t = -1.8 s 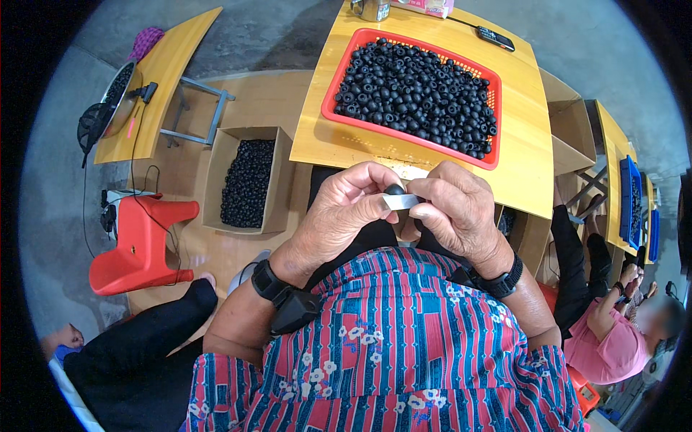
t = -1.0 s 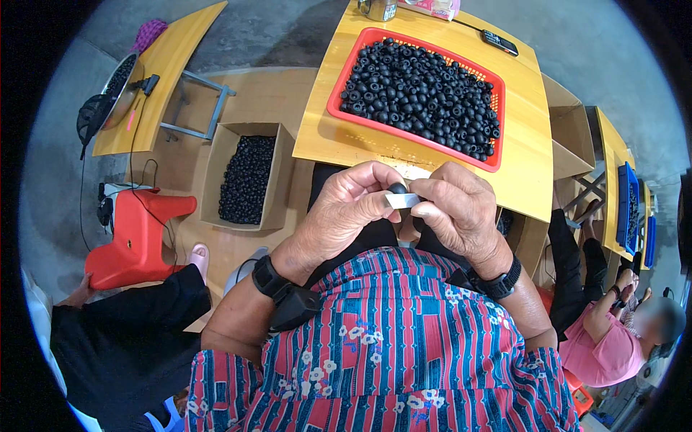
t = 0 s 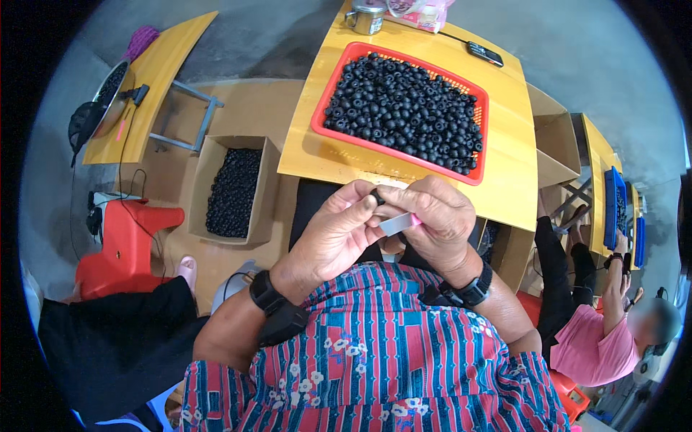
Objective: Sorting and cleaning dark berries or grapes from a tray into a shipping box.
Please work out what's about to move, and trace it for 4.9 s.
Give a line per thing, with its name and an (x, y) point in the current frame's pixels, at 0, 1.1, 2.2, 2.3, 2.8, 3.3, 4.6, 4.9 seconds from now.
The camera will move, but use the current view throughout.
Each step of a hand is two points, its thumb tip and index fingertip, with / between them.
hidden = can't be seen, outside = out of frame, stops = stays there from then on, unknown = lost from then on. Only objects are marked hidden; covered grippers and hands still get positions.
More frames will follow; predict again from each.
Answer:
small knife with pink handle: (404, 221) (404, 200) (378, 211) (377, 211) (380, 211) (381, 213) (404, 214) (412, 202)
small black berry-like ball: (377, 197) (379, 199) (361, 197) (360, 197) (363, 199) (364, 201) (376, 189) (384, 195)
left hand: (368, 200)/(381, 190) (367, 191)/(383, 198) (344, 186)/(369, 197) (341, 189)/(365, 196) (345, 185)/(373, 201) (347, 196)/(372, 202) (364, 184)/(387, 185) (372, 188)/(395, 194)
right hand: (394, 214)/(384, 188) (382, 212)/(378, 186) (380, 228)/(387, 202) (380, 227)/(386, 201) (381, 227)/(388, 201) (379, 228)/(388, 203) (392, 209)/(385, 182) (386, 205)/(386, 183)

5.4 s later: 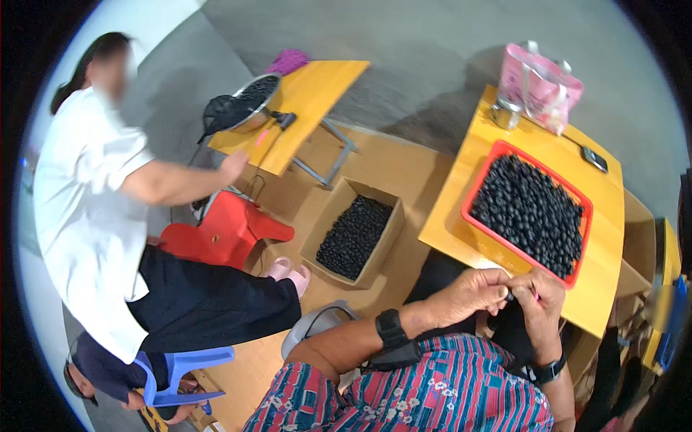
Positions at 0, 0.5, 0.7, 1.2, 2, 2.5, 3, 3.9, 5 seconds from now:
small knife with pink handle: (507, 288) (495, 290) (499, 289) (503, 276) (565, 250) (556, 278) (533, 280) (532, 284) (516, 293)
small black berry-like ball: (508, 293) (492, 269) (494, 275) (494, 284) hidden hidden hidden hidden hidden
small black berry-like ball: hidden hidden hidden hidden hidden (529, 270) (504, 281) stops
left hand: (502, 285)/(513, 290) (487, 261)/(497, 267) (486, 265)/(497, 271) (490, 275)/(497, 281) (486, 268)/(490, 278) (505, 275)/(517, 272) (497, 279)/(510, 275) (499, 279)/(514, 272) (495, 275)/(509, 270)
right hand: (511, 289)/(512, 283) (492, 300)/(503, 282) (495, 299)/(506, 284) (504, 286)/(515, 276) (558, 261)/(565, 246) (528, 278)/(537, 267) (503, 292)/(511, 276) (502, 292)/(509, 270) (504, 290)/(508, 268)

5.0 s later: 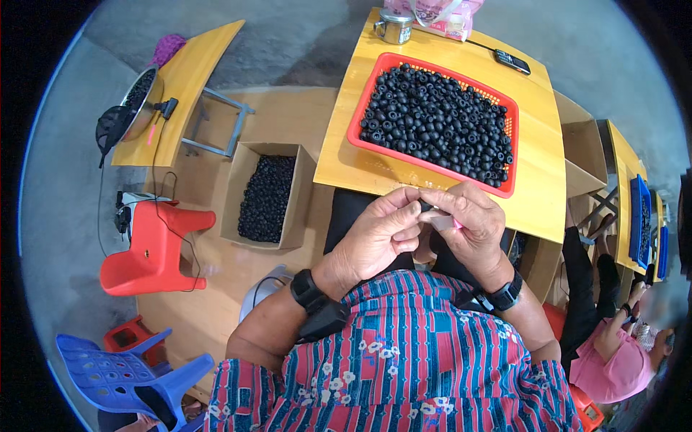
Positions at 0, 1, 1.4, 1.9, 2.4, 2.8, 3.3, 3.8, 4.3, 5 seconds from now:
small knife with pink handle: (446, 222) (468, 207) (464, 204) (459, 216) (491, 170) (474, 138) (486, 161) (464, 195) (466, 206) (464, 237)
small black berry-like ball: (425, 205) (419, 202) (418, 201) (422, 203) (393, 198) (398, 206) hidden hidden hidden hidden
small black berry-like ball: hidden hidden hidden hidden hidden hidden (458, 172) (434, 207) (431, 210) (428, 199)
left hand: (414, 205)/(431, 195) (412, 206)/(420, 195) (408, 202)/(418, 201) (410, 197)/(424, 197) (386, 183)/(402, 189) (399, 191)/(409, 194) (416, 190)/(436, 189) (422, 204)/(438, 201) (419, 210)/(431, 202) (416, 201)/(430, 194)
right hand: (430, 221)/(426, 195) (431, 214)/(436, 205) (424, 214)/(428, 193) (427, 218)/(425, 192) (473, 167)/(474, 157) (478, 144)/(472, 133) (457, 187)/(451, 162) (431, 220)/(426, 195) (429, 224)/(429, 196) (431, 230)/(436, 211)

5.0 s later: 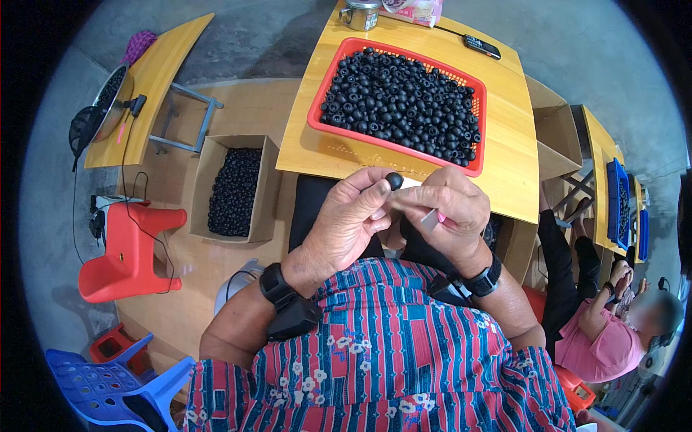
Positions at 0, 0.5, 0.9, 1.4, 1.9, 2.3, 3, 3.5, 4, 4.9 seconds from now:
small knife with pink handle: (434, 218) (403, 204) (402, 205) (405, 201) (440, 173) (423, 197) (452, 135) (420, 112) (430, 112) (433, 183)
small black berry-like ball: (394, 180) (392, 189) (392, 191) (392, 190) (388, 188) (388, 186) (368, 188) hidden hidden hidden
small black berry-like ball: hidden hidden hidden hidden hidden hidden hidden hidden (414, 123) (389, 187)
left hand: (381, 182)/(396, 176) (381, 189)/(392, 181) (381, 191)/(393, 182) (384, 193)/(394, 183) (383, 192)/(391, 187) (378, 184)/(388, 182) (363, 175)/(377, 175) (365, 179)/(374, 178) (370, 177)/(382, 171) (371, 180)/(386, 175)
right hand: (398, 213)/(402, 191) (401, 216)/(403, 187) (399, 215)/(405, 185) (402, 212)/(409, 184) (421, 179)/(412, 162) (397, 201)/(390, 174) (439, 136)/(439, 127) (418, 123)/(419, 112) (417, 130)/(421, 117) (387, 201)/(388, 174)

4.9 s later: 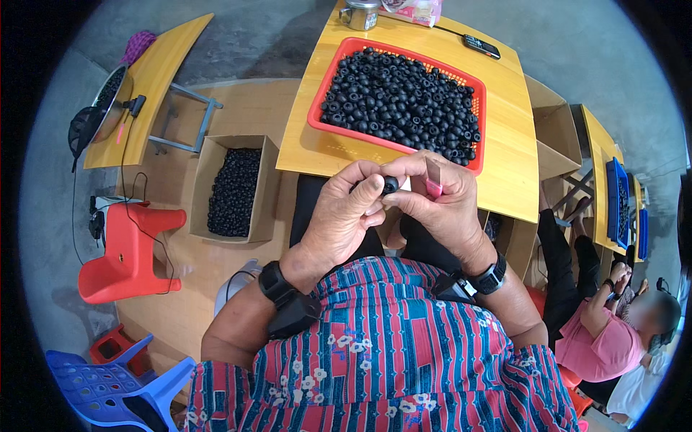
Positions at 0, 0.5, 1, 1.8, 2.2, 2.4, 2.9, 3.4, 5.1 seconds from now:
small knife with pink handle: (434, 180) (437, 187) (434, 201) (404, 196) (399, 197) (402, 194) (402, 165) (425, 188) (424, 123)
left hand: (372, 178)/(386, 172) (381, 192)/(393, 179) (373, 189)/(388, 174) (374, 183)/(389, 170) (372, 193)/(386, 174) (375, 190)/(390, 174) (376, 187)/(387, 176) (373, 179)/(384, 171) (374, 164)/(379, 160)
right hand: (387, 199)/(388, 172) (387, 203)/(393, 178) (398, 198)/(396, 169) (392, 213)/(404, 181) (392, 211)/(403, 179) (394, 209)/(405, 179) (412, 178)/(414, 164) (391, 197)/(390, 164) (418, 131)/(422, 128)

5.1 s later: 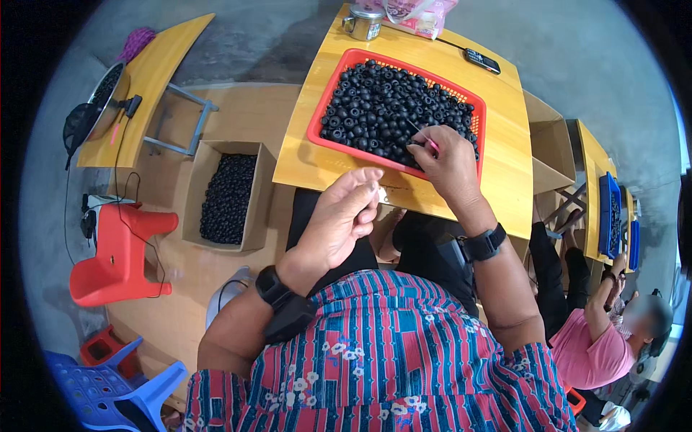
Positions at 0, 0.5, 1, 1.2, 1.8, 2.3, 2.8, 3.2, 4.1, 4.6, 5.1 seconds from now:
small knife with pink handle: (425, 139) (420, 139) (411, 141) (433, 138) (440, 204) (436, 199) (423, 209) (424, 207) (433, 210) (423, 231) (405, 217)
small black berry-like ball: hidden hidden hidden hidden (404, 193) (402, 195) (397, 196) (394, 197) (395, 198) (391, 193) (387, 191)
left hand: (374, 182)/(379, 177) (378, 179)/(383, 174) (383, 187)/(387, 182) (381, 184)/(386, 180) (394, 193)/(403, 187) (386, 191)/(406, 189) (381, 188)/(399, 190) (379, 183)/(403, 190) (382, 192)/(397, 192) (376, 191)/(394, 189) (372, 187)/(387, 187)
right hand: (419, 147)/(422, 144) (415, 149)/(418, 139) (417, 150)/(420, 147) (421, 152)/(423, 146) (411, 206)/(412, 186) (406, 206)/(406, 189) (400, 208)/(402, 186) (391, 211)/(397, 185) (394, 214)/(398, 184) (398, 208)/(403, 184) (394, 226)/(406, 202)

